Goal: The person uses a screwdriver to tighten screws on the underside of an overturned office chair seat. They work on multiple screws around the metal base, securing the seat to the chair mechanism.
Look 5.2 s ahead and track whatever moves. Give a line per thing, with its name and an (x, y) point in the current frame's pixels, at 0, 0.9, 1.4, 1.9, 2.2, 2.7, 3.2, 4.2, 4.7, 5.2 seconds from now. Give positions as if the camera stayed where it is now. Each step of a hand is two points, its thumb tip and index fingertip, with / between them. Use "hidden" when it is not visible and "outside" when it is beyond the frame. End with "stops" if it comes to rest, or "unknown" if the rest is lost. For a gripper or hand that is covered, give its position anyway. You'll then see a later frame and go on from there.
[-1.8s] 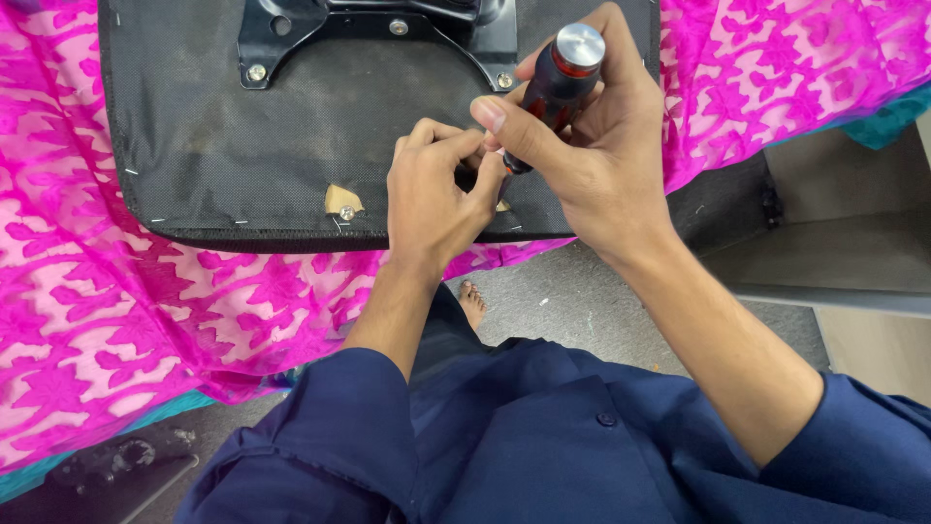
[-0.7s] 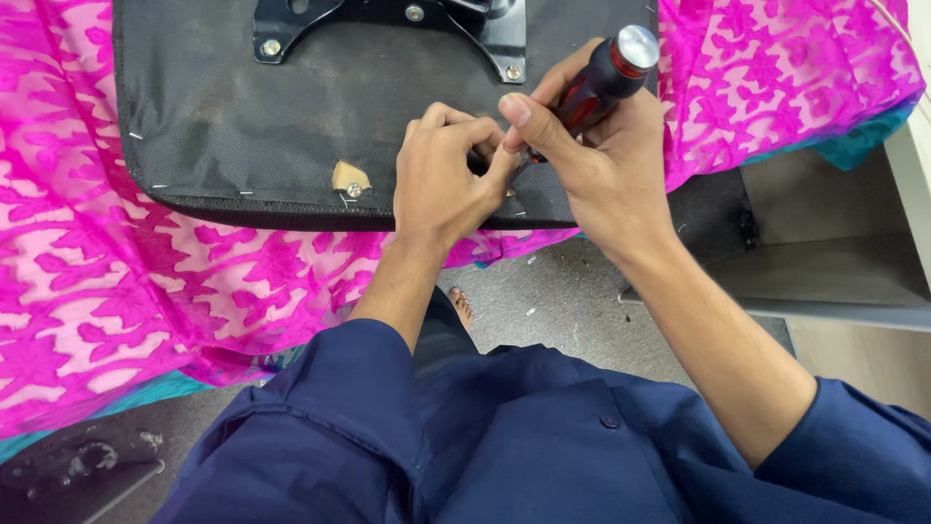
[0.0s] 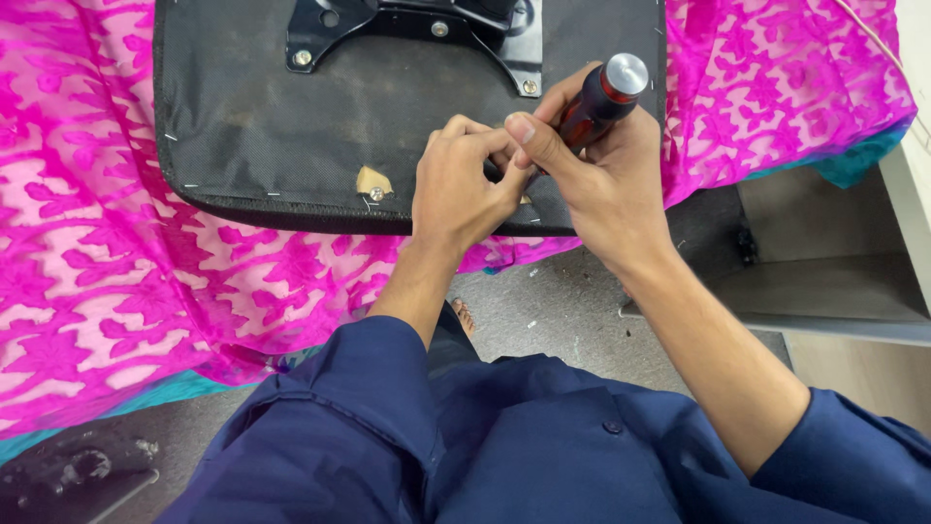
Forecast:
black and red screwdriver with silver cap: (586, 119) (580, 111) (568, 140) (612, 143) (603, 141) (639, 159) (627, 139) (601, 151) (602, 139) (623, 159)
left hand: (537, 155)/(518, 168) (527, 164)/(521, 171) (509, 178)/(505, 178) (528, 178)/(517, 186) (525, 174)/(515, 185) (532, 180)/(511, 199) (529, 175)/(530, 155) (520, 217)/(517, 194) (515, 218)/(515, 195) (518, 224)/(522, 205)
right hand: (518, 126)/(541, 121) (568, 106)/(542, 92) (542, 154)/(551, 129) (563, 105)/(587, 99) (639, 96)/(578, 76) (592, 115)/(631, 131) (615, 132)/(610, 83) (577, 149)/(577, 117) (559, 148)/(568, 117) (576, 134)/(586, 99)

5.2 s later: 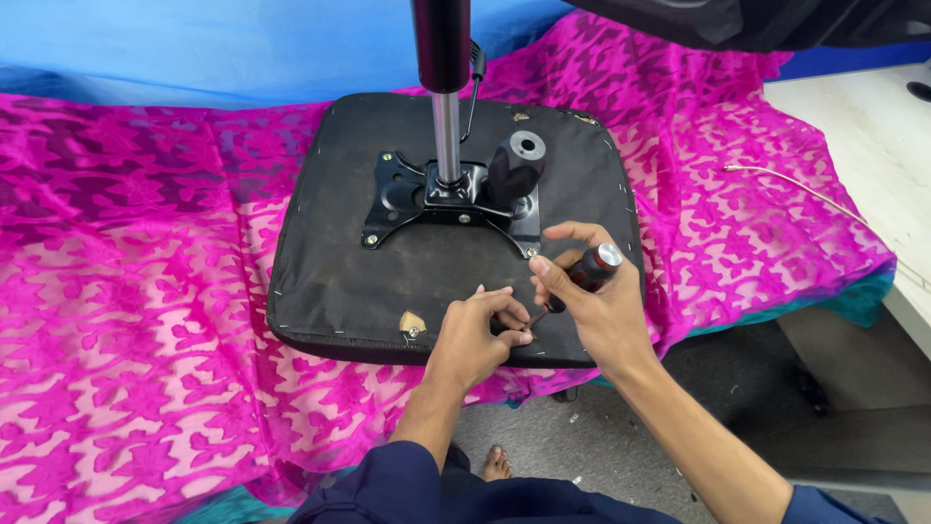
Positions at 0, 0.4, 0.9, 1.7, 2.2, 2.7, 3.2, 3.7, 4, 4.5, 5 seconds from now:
black and red screwdriver with silver cap: (579, 279) (544, 268) (566, 265) (535, 273) (538, 267) (551, 274) (573, 291) (564, 276) (555, 270) (549, 266) (543, 264)
right hand: (536, 265)/(547, 240) (557, 246)/(524, 223) (520, 244)/(558, 248) (501, 274)/(532, 263) (528, 254)/(519, 234) (523, 270)/(546, 245) (543, 254)/(559, 276) (543, 250)/(550, 263) (542, 260)/(537, 242) (540, 254)/(525, 234) (514, 260)/(523, 251)

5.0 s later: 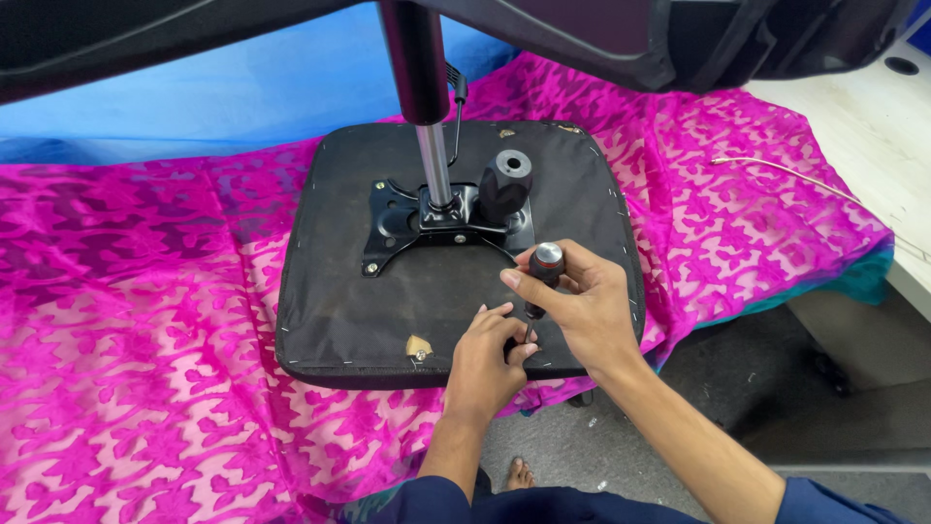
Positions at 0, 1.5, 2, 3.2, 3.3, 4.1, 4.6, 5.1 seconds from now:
black and red screwdriver with silver cap: (541, 281) (521, 283) (536, 272) (540, 287) (543, 281) (549, 281) (562, 296) (563, 292)
right hand: (512, 279)/(521, 270) (513, 253)/(502, 259) (495, 254)/(516, 267) (542, 247)/(516, 267) (549, 240)/(524, 250) (542, 270)/(533, 237) (525, 279)/(538, 272) (525, 272)/(532, 269)

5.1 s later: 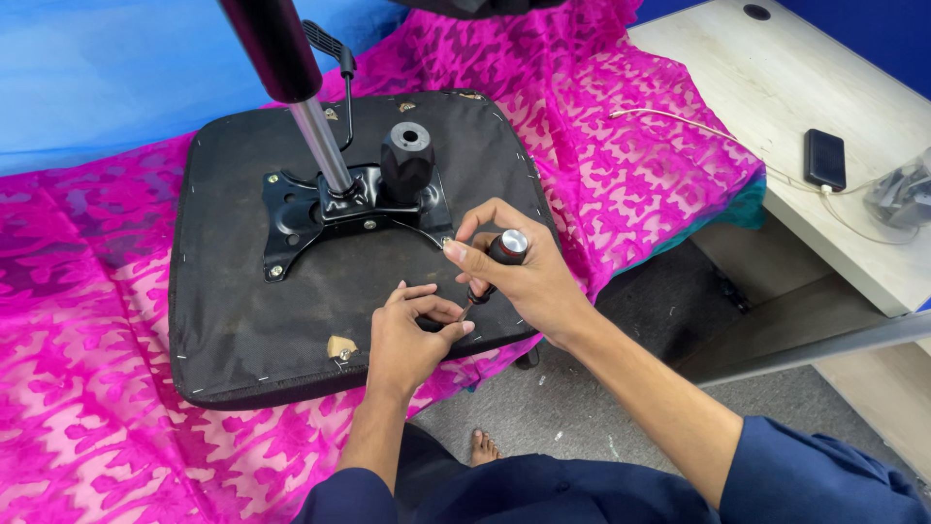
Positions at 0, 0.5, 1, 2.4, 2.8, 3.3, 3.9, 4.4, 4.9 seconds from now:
black and red screwdriver with silver cap: (495, 265) (491, 272) (483, 272) (473, 271) (489, 264) (505, 266) (504, 269) (502, 272) (484, 276)
right hand: (453, 250)/(460, 245) (449, 254)/(457, 250) (441, 255)/(451, 248) (433, 280)/(475, 256) (450, 246)/(462, 264) (463, 248)/(476, 268) (458, 254)/(469, 275) (452, 262)/(466, 280) (435, 267)/(453, 278)

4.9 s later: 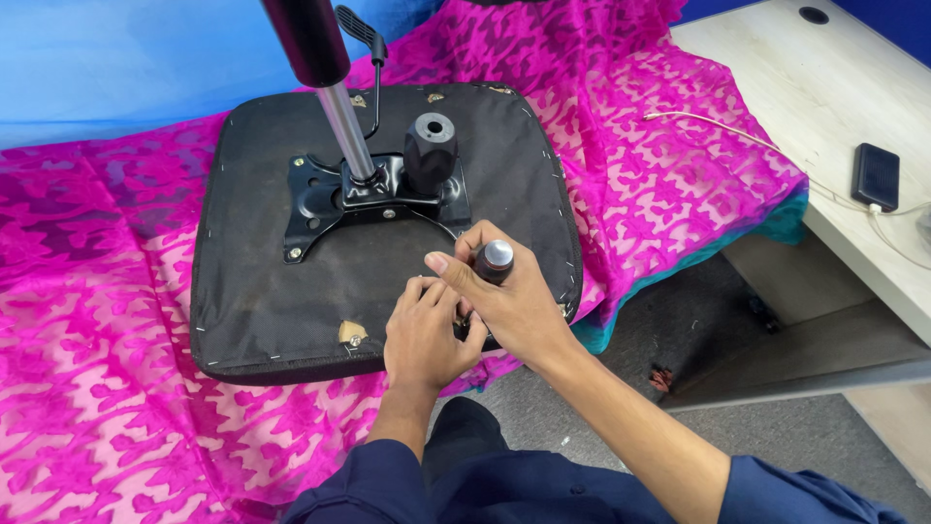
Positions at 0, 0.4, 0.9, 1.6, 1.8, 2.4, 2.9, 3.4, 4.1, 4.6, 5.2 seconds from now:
black and red screwdriver with silver cap: (487, 272) (497, 272) (488, 264) (497, 282) (496, 264) (497, 274) (509, 260) (482, 261) (492, 269) (473, 251) (496, 263)
left hand: (477, 318)/(462, 312) (477, 324)/(468, 312) (482, 333)/(474, 324) (481, 335)/(478, 315) (480, 334)/(481, 314) (483, 336)/(475, 316) (490, 334)/(479, 319) (483, 326)/(479, 314) (475, 332)/(476, 312) (476, 329)/(469, 312) (475, 328)/(468, 313)
right hand: (438, 260)/(457, 272) (455, 260)/(470, 271) (464, 264)/(473, 252) (447, 291)/(482, 273) (445, 258)/(473, 265) (443, 260)/(463, 287) (460, 241)/(478, 273) (487, 223)/(471, 221) (441, 254)/(476, 254) (458, 241)/(459, 215) (447, 240)/(487, 240)

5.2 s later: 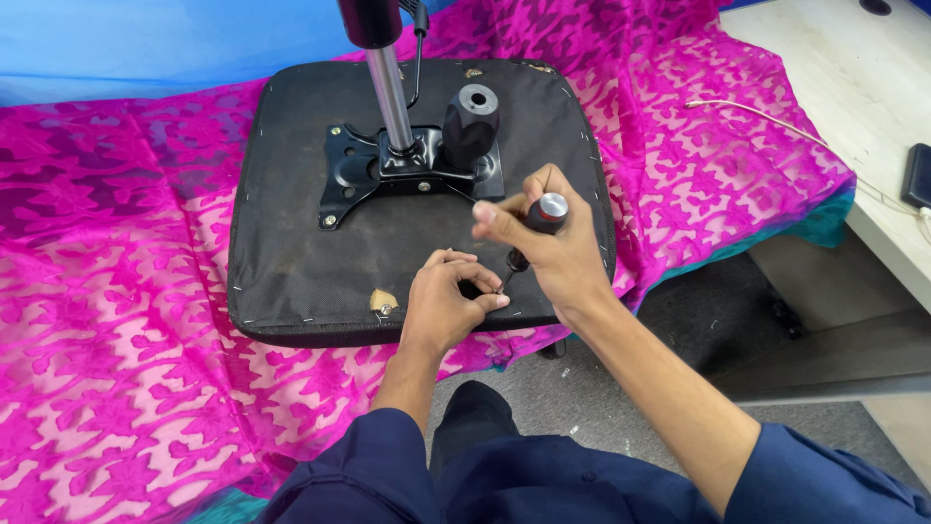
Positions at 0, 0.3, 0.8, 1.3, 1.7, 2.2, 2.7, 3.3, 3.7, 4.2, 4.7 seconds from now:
black and red screwdriver with silver cap: (535, 233) (517, 223) (514, 233) (543, 226) (540, 234) (555, 227) (696, 221) (704, 247) (698, 241) (690, 240) (675, 223)
left hand: (503, 303)/(496, 287) (500, 304)/(494, 289) (503, 304)/(495, 295) (501, 303)/(494, 289) (501, 305)/(497, 281) (501, 302)/(497, 281) (508, 295)/(505, 277) (559, 279)/(556, 262) stops
right hand: (488, 206)/(527, 209) (490, 201)/(497, 200) (484, 236)/(514, 209) (532, 213)/(528, 193) (502, 233)/(540, 216) (530, 216)/(542, 202) (708, 196)/(702, 200) (700, 230)/(697, 231) (692, 225)/(688, 224) (672, 230)/(676, 226) (637, 194)/(670, 195)

